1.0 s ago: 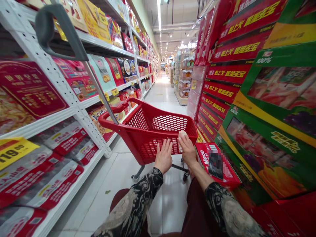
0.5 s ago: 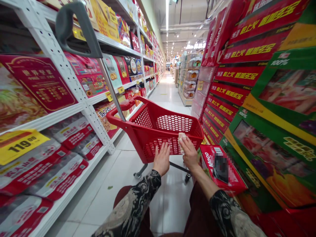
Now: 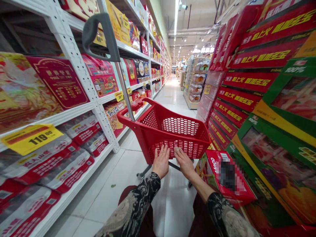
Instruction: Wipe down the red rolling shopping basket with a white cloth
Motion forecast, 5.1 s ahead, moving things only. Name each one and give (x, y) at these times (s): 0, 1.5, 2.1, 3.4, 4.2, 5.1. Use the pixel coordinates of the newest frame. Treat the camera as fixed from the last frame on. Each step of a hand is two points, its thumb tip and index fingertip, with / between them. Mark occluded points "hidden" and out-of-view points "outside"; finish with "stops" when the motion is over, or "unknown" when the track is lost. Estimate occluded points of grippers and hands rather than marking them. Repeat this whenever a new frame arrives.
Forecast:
white cloth: (176, 150) (160, 134) (149, 131) (151, 128) (174, 142) (188, 146)
left hand: (167, 161)/(170, 148) (149, 152)/(151, 139) (140, 153)/(141, 140) (139, 153)/(140, 139) (165, 153)/(168, 139) (180, 159)/(184, 145)
right hand: (179, 157)/(173, 153) (163, 144)/(156, 138) (153, 142)/(147, 137) (152, 141)/(146, 136) (177, 151)/(171, 146) (192, 156)/(185, 149)

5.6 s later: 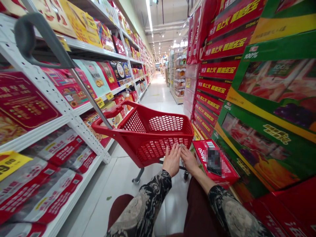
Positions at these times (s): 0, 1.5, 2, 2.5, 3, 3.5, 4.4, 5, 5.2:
red rolling shopping basket: (153, 135) (152, 134) (153, 133) (152, 133) (152, 132) (148, 132) stops
white cloth: hidden (169, 135) (157, 135) (147, 144) (135, 143) (134, 128) (188, 132) (188, 131) (183, 130)
left hand: (177, 160)/(181, 147) (160, 154)/(162, 143) (150, 153)/(151, 141) (136, 157)/(137, 144) (123, 160)/(123, 147) (119, 145)/(120, 130) (145, 144)/(146, 133) (152, 146)/(154, 134) (153, 147)/(154, 134)
right hand: (184, 155)/(178, 149) (173, 145)/(166, 139) (161, 146)/(154, 141) (151, 152)/(144, 148) (139, 151)/(131, 148) (136, 138)/(130, 132) (190, 140)/(184, 133) (190, 139)/(184, 132) (185, 139)/(179, 131)

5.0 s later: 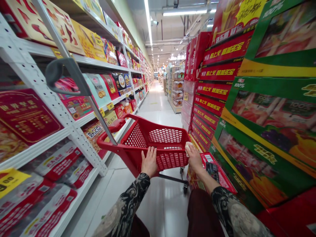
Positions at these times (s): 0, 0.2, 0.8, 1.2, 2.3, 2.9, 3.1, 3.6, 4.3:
white cloth: (188, 146) (184, 145) (187, 145) (187, 146) (161, 149) (130, 143) (140, 146) (136, 145) (144, 146)
right hand: (190, 155)/(184, 147) (185, 154)/(180, 146) (186, 154)/(183, 146) (184, 153)/(182, 147) (184, 160)/(183, 151) (182, 162)/(180, 150) stops

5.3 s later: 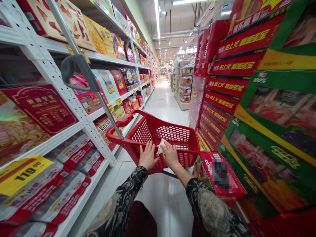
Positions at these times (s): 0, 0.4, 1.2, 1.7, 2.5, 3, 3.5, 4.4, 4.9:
white cloth: (162, 146) (163, 145) (196, 146) (186, 145) (178, 143) (176, 145) (167, 143) (96, 101) (113, 125)
left hand: (157, 157)/(155, 144) (159, 157)/(156, 144) (161, 158)/(159, 145) (161, 158)/(159, 145) (159, 155)/(157, 143) (149, 157)/(149, 144) (130, 152)/(123, 139) (128, 154)/(123, 140) (126, 159)/(123, 143)
right hand: (163, 152)/(160, 145) (164, 151)/(160, 147) (197, 153)/(193, 146) (191, 155)/(185, 147) (184, 152)/(178, 144) (182, 153)/(175, 145) (171, 151)/(165, 143) (106, 115)/(91, 109) (122, 136)/(109, 134)

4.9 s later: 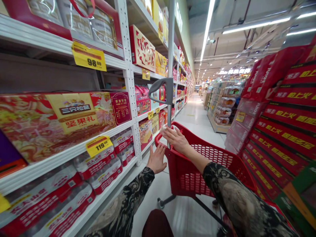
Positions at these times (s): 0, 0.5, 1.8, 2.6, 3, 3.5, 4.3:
red rolling shopping basket: (202, 165) (202, 164) (203, 164) (199, 164) (194, 160) (196, 158) (200, 156)
white cloth: (165, 130) (167, 151) (188, 153) (191, 160) (201, 159) (191, 152) (213, 155)
left hand: (166, 163)/(166, 147) (160, 162)/(158, 148) (165, 157)/(168, 144) (163, 151)/(161, 145) (168, 154)/(164, 151) (180, 161)/(181, 152) (197, 171)/(197, 154)
right hand: (170, 141)/(161, 136) (172, 161)/(165, 158) (193, 162)/(187, 153) (198, 172)/(191, 160) (207, 170)/(200, 159) (195, 161)/(190, 151) (215, 168)/(209, 157)

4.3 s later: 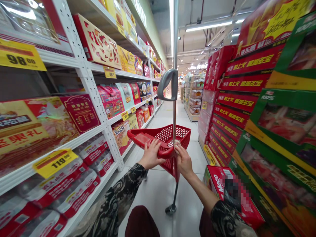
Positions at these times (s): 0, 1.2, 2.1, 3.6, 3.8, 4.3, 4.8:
red rolling shopping basket: (168, 146) (170, 147) (178, 151) (177, 150) (175, 148) stops
white cloth: (177, 143) (188, 145) (194, 143) (167, 138) (168, 140) (165, 143) (167, 142)
left hand: (165, 160)/(164, 145) (160, 154)/(159, 140) (166, 153)/(165, 140) (160, 159)/(162, 145) (162, 151)/(164, 139) (165, 151)/(167, 141) (165, 149)/(169, 144)
right hand: (179, 153)/(174, 145) (195, 154)/(188, 146) (197, 154)/(191, 142) (169, 148)/(163, 138) (169, 145)/(170, 133) (189, 147)/(189, 141) (186, 148)/(186, 141)

